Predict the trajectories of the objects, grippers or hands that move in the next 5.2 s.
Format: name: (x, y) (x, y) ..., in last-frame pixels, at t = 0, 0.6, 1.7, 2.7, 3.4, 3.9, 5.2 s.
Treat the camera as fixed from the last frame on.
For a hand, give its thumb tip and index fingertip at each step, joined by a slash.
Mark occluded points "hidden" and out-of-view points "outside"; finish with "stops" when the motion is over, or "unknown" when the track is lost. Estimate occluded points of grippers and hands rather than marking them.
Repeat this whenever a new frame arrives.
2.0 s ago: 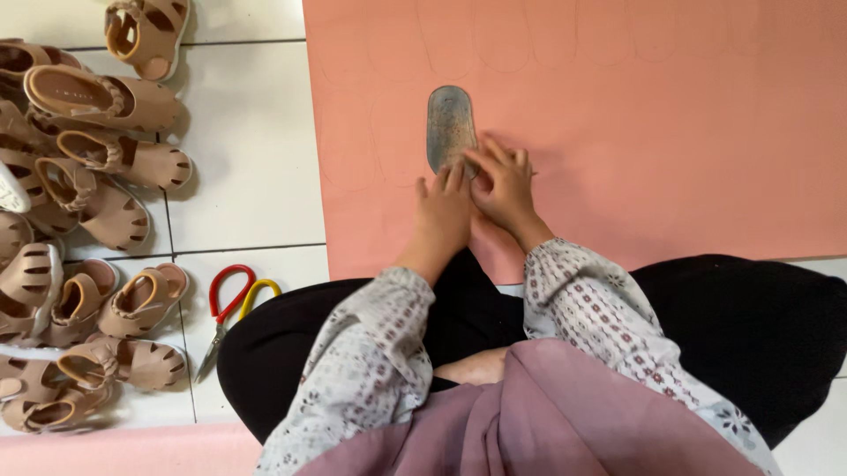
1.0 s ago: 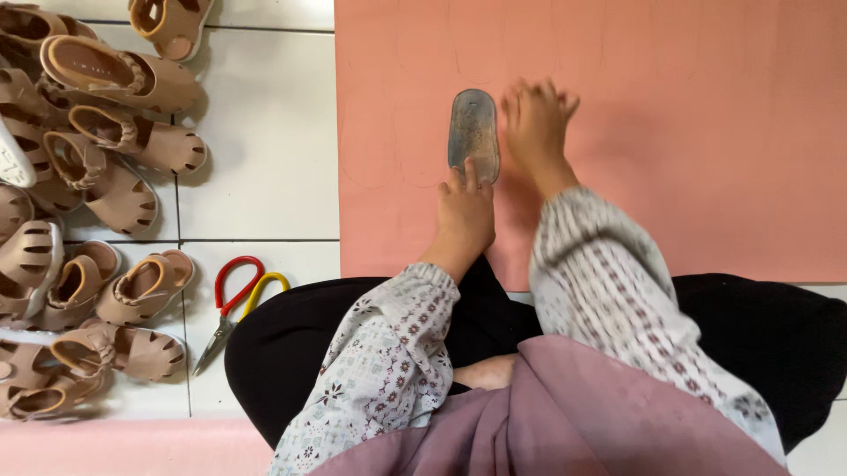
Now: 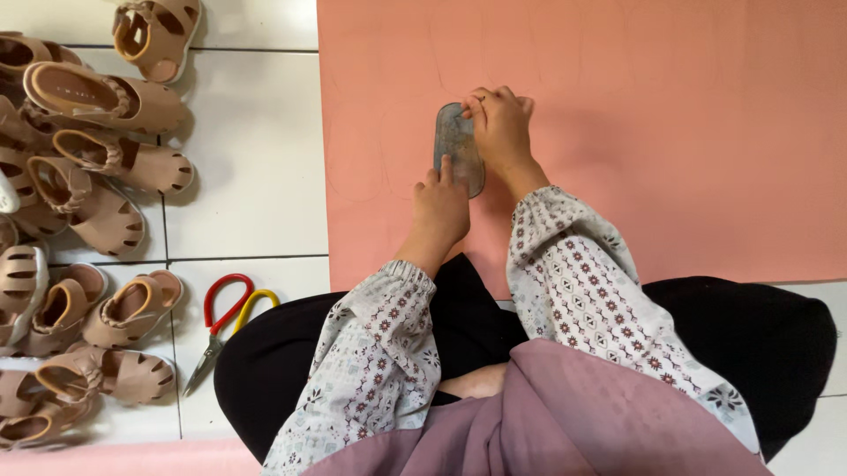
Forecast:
grey metal sole template: (459, 149) (468, 121) (459, 146) (462, 142) (461, 141) (458, 141) (526, 149)
thin pen: hidden hidden (542, 191) hidden hidden hidden (585, 210)
left hand: (455, 204)/(456, 187) (421, 183)/(401, 132) (420, 205)/(437, 170) (477, 221)/(470, 188) (476, 197)/(470, 180) (444, 188)/(460, 158) (492, 220)/(488, 210)
right hand: (475, 95)/(469, 103) (481, 106)/(493, 80) (464, 201)/(469, 161) (451, 145)/(448, 155) (477, 166)/(478, 166) (478, 159)/(472, 169) (523, 201)/(531, 167)

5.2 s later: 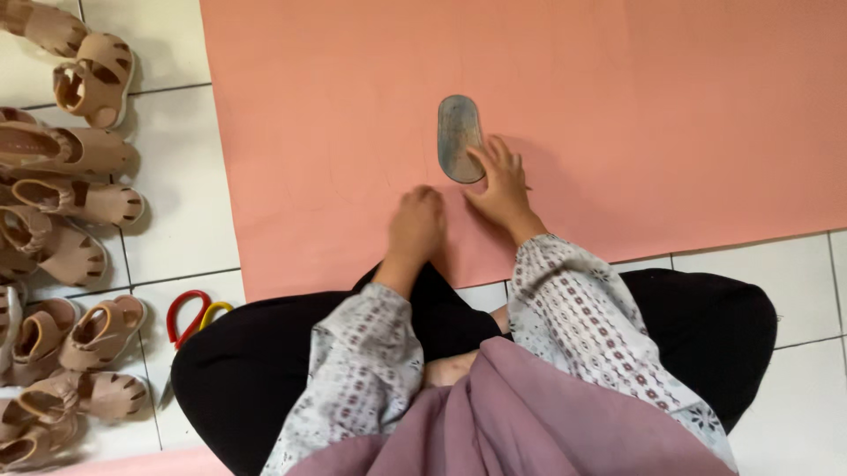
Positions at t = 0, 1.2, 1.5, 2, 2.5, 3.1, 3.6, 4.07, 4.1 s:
grey metal sole template: (461, 139) (448, 141) (448, 144) (449, 141) (453, 145) (450, 144) (452, 146) (477, 133) (488, 110)
left hand: (440, 210)/(436, 202) (455, 208)/(455, 175) (458, 215)/(456, 181) (468, 219)/(462, 184) (464, 219)/(460, 184) (436, 184)/(445, 159) (451, 197)/(454, 174) (439, 191)/(420, 149) (436, 190)/(415, 148)
right hand: (468, 188)/(469, 155) (459, 189)/(460, 159) (482, 147)/(483, 139) (427, 133)/(429, 148) (458, 82)/(453, 95) (448, 158)/(450, 168) (465, 91)/(460, 99) (495, 112)/(506, 101) (507, 109)/(515, 102)

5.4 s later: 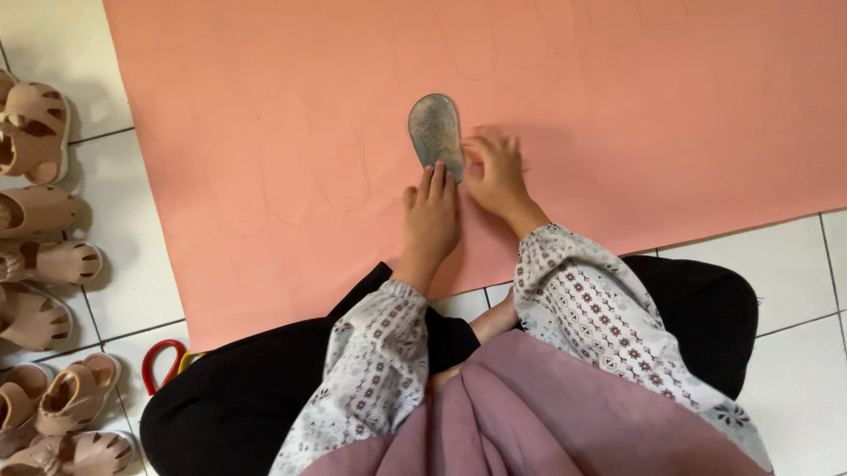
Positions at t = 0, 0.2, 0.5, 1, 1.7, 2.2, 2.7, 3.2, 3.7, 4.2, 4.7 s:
grey metal sole template: (437, 138) (438, 136) (444, 133) (444, 134) (435, 138) (433, 138) (479, 167) (492, 123) (479, 128) stops
left hand: (453, 205)/(448, 173) (472, 199)/(450, 168) (473, 198)/(464, 172) (468, 207)/(456, 170) (428, 185)/(433, 145) (425, 179)/(430, 147) (475, 215)/(474, 178) (455, 200)/(418, 157) (453, 202)/(417, 160) (452, 199)/(419, 157) (494, 194)/(487, 152)
right hand: (465, 163)/(462, 144) (447, 146)/(445, 150) (423, 138)/(424, 148) (468, 116)/(469, 121) (436, 162)/(440, 164) (450, 154)/(449, 161) (484, 157)/(500, 112) (505, 176)/(498, 142) (488, 179)/(495, 143) (489, 178)/(497, 151) (491, 174)/(496, 153)

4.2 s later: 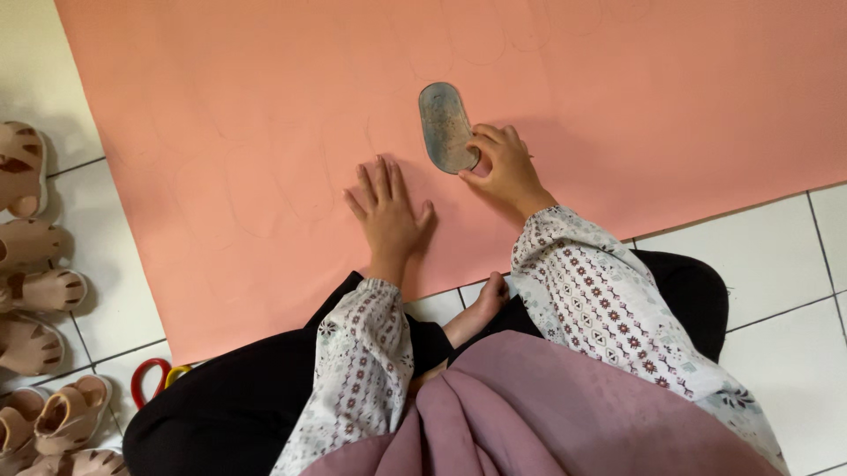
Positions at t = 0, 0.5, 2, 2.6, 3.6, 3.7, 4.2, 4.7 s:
grey metal sole template: (447, 128) (444, 129) (446, 131) (447, 134) (499, 123) stops
thin pen: (529, 156) (528, 158) hidden hidden (581, 146) stops
left hand: (428, 202)/(391, 162) (470, 193)/(460, 151) (444, 169)/(453, 146) (459, 192)/(457, 168) (485, 215)/(458, 168) (484, 215)/(458, 168) (483, 214)/(457, 168) (487, 195)/(473, 159)
right hand: (463, 178)/(469, 150) (465, 174)/(469, 153) (455, 157)/(460, 161) (448, 87)/(446, 95) (520, 177)/(510, 135) (517, 178)/(507, 137) (516, 175)/(517, 145) (517, 172)/(520, 143)

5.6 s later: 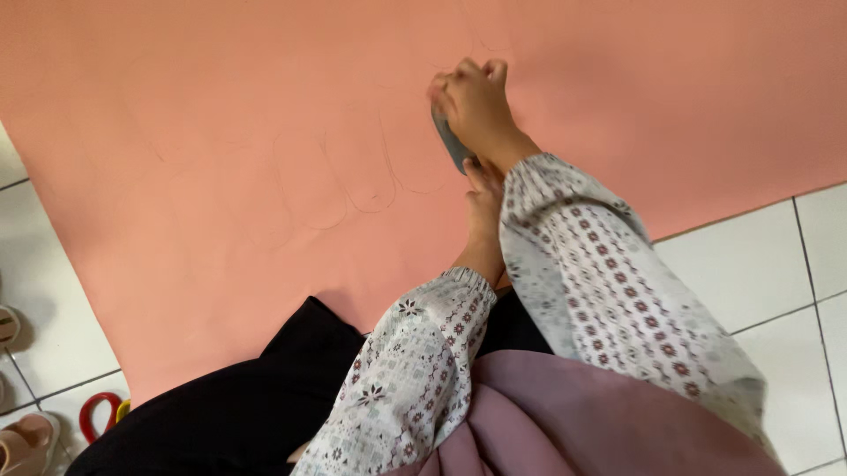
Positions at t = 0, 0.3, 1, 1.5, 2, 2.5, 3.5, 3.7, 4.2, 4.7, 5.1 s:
grey metal sole template: (454, 130) (464, 117) (456, 119) (469, 122) (540, 51) (523, 105) (509, 105) (510, 103) (531, 106) (550, 90) (574, 94)
left hand: (507, 193)/(495, 162) (496, 202)/(485, 161) (451, 171)/(461, 127) (485, 191)/(484, 152) (506, 210)/(485, 161) (486, 195)/(451, 157) (529, 182)/(525, 147) (538, 187)/(536, 154) (548, 187)/(541, 148) (547, 144)/(557, 110) (567, 169)/(583, 138)
right hand: (436, 93)/(441, 103) (491, 83)/(491, 85) (472, 137)/(470, 149) (497, 106)/(497, 106) (566, 101)/(568, 100) (542, 165)/(536, 120) (549, 108)/(544, 106) (524, 126)/(516, 135) (579, 36)/(570, 23) (573, 123)/(564, 130) (634, 46)/(615, 48)

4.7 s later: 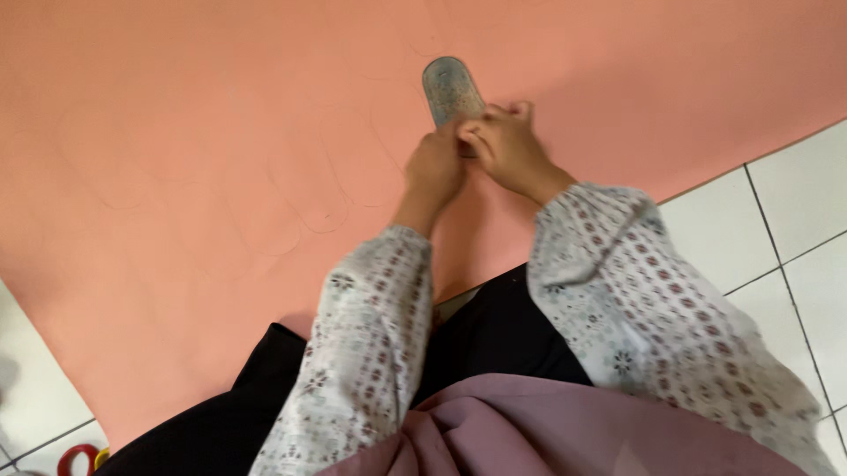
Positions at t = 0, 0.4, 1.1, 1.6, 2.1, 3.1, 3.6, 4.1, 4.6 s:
grey metal sole template: (455, 104) (475, 106) (499, 124) (496, 122) (511, 139) (547, 107) (542, 101) (520, 104) (538, 103)
thin pen: hidden hidden hidden hidden (575, 118) (650, 138) (652, 139) hidden hidden
left hand: (460, 150)/(465, 120) (481, 170)/(490, 142) (504, 190)/(512, 162) (507, 189)/(510, 157) (515, 217)/(525, 174) (482, 195)/(465, 154) (556, 181)/(552, 143) (561, 198)/(555, 177) (565, 192)/(556, 148)
right hand: (473, 132)/(470, 138) (506, 65)/(494, 67) (509, 68)/(500, 77) (518, 62)/(511, 62) (495, 142)/(498, 79) (558, 166)/(559, 126) (583, 152)/(578, 114) (535, 123)/(536, 131) (572, 52)/(565, 62)

